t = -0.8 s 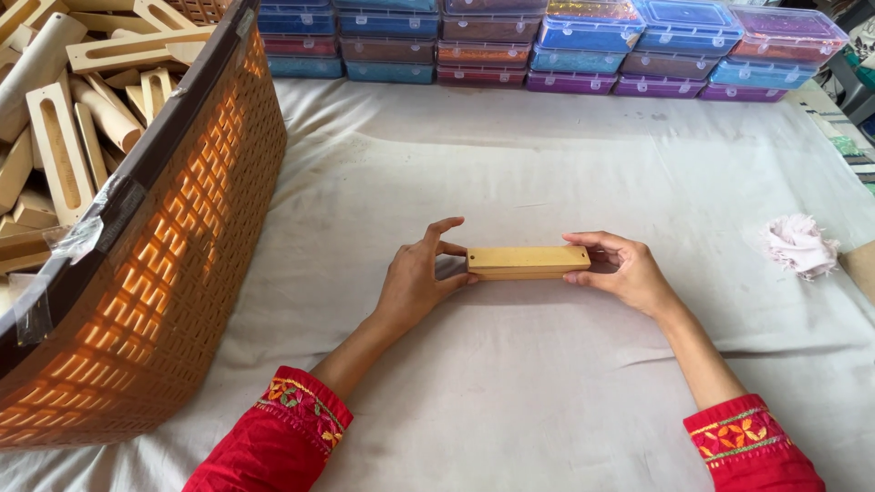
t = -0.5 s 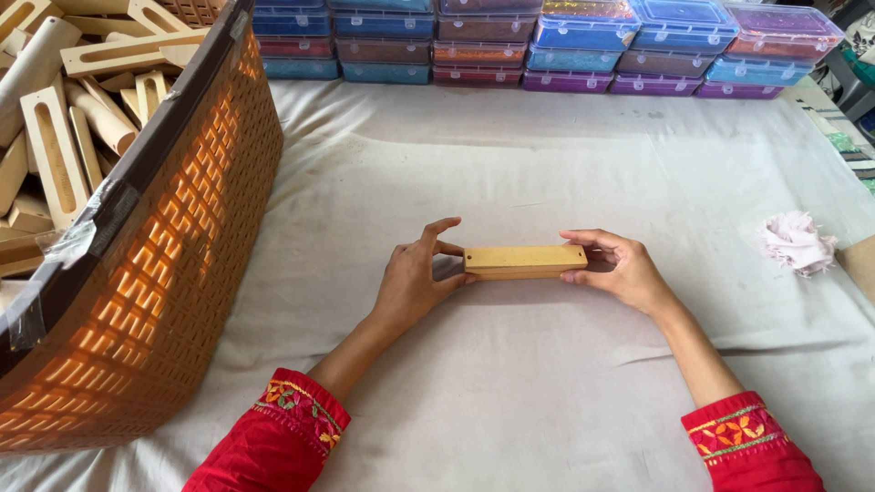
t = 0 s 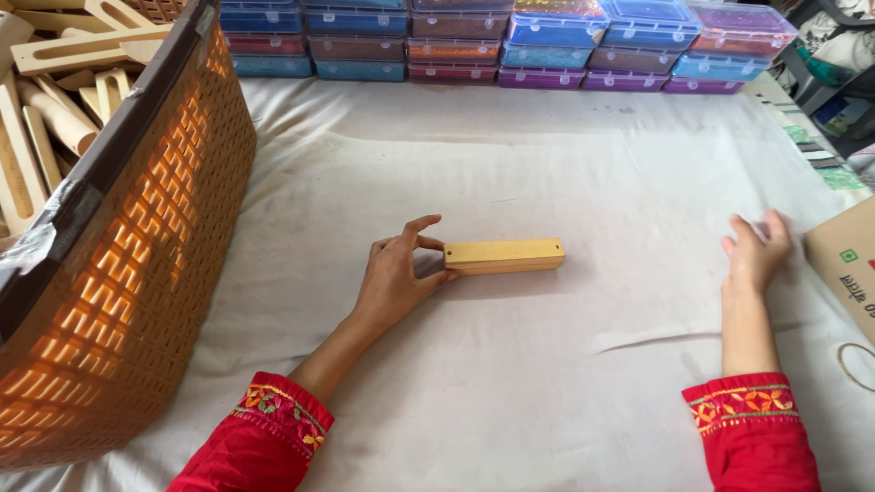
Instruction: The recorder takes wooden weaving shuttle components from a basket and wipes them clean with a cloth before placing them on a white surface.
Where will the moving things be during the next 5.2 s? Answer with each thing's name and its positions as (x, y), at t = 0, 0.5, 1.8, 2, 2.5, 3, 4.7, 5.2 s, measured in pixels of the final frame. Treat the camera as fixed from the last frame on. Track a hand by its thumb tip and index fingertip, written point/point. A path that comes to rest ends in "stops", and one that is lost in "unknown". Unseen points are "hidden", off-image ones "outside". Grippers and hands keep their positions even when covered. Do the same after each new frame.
rectangular wooden shuttle block: (503, 256) (498, 257) (493, 253) (496, 254) (504, 241) (465, 260) (478, 262) (478, 262)
crumpled pale pink cloth: (760, 232) (761, 237) (787, 273) stops
left hand: (451, 279)/(435, 218) (448, 280)/(433, 221) (440, 275)/(427, 217) (444, 277)/(427, 217) (425, 333)/(401, 275) (481, 390)/(501, 371) unknown
right hand: (733, 219)/(764, 204) (749, 248)/(761, 239) (532, 270)/(530, 235) (531, 277)/(529, 232) (536, 267)/(536, 219) (522, 252)/(518, 219) outside outside

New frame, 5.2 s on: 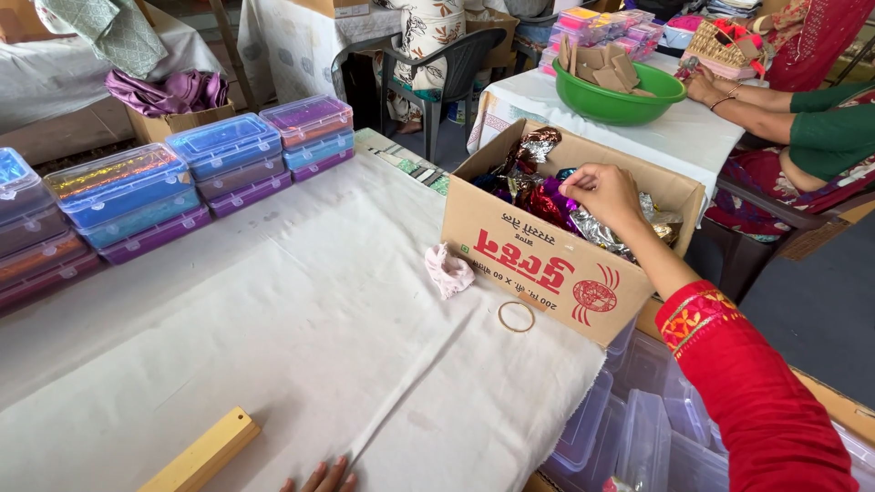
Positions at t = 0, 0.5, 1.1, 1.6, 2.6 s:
shiny purple foil sheet: (561, 197) (566, 192) (562, 202) (626, 152) (563, 190)
right hand: (563, 190)/(569, 187) (584, 153)/(587, 149) (572, 167)/(577, 167) (640, 88)/(638, 95) (571, 153)/(566, 156)

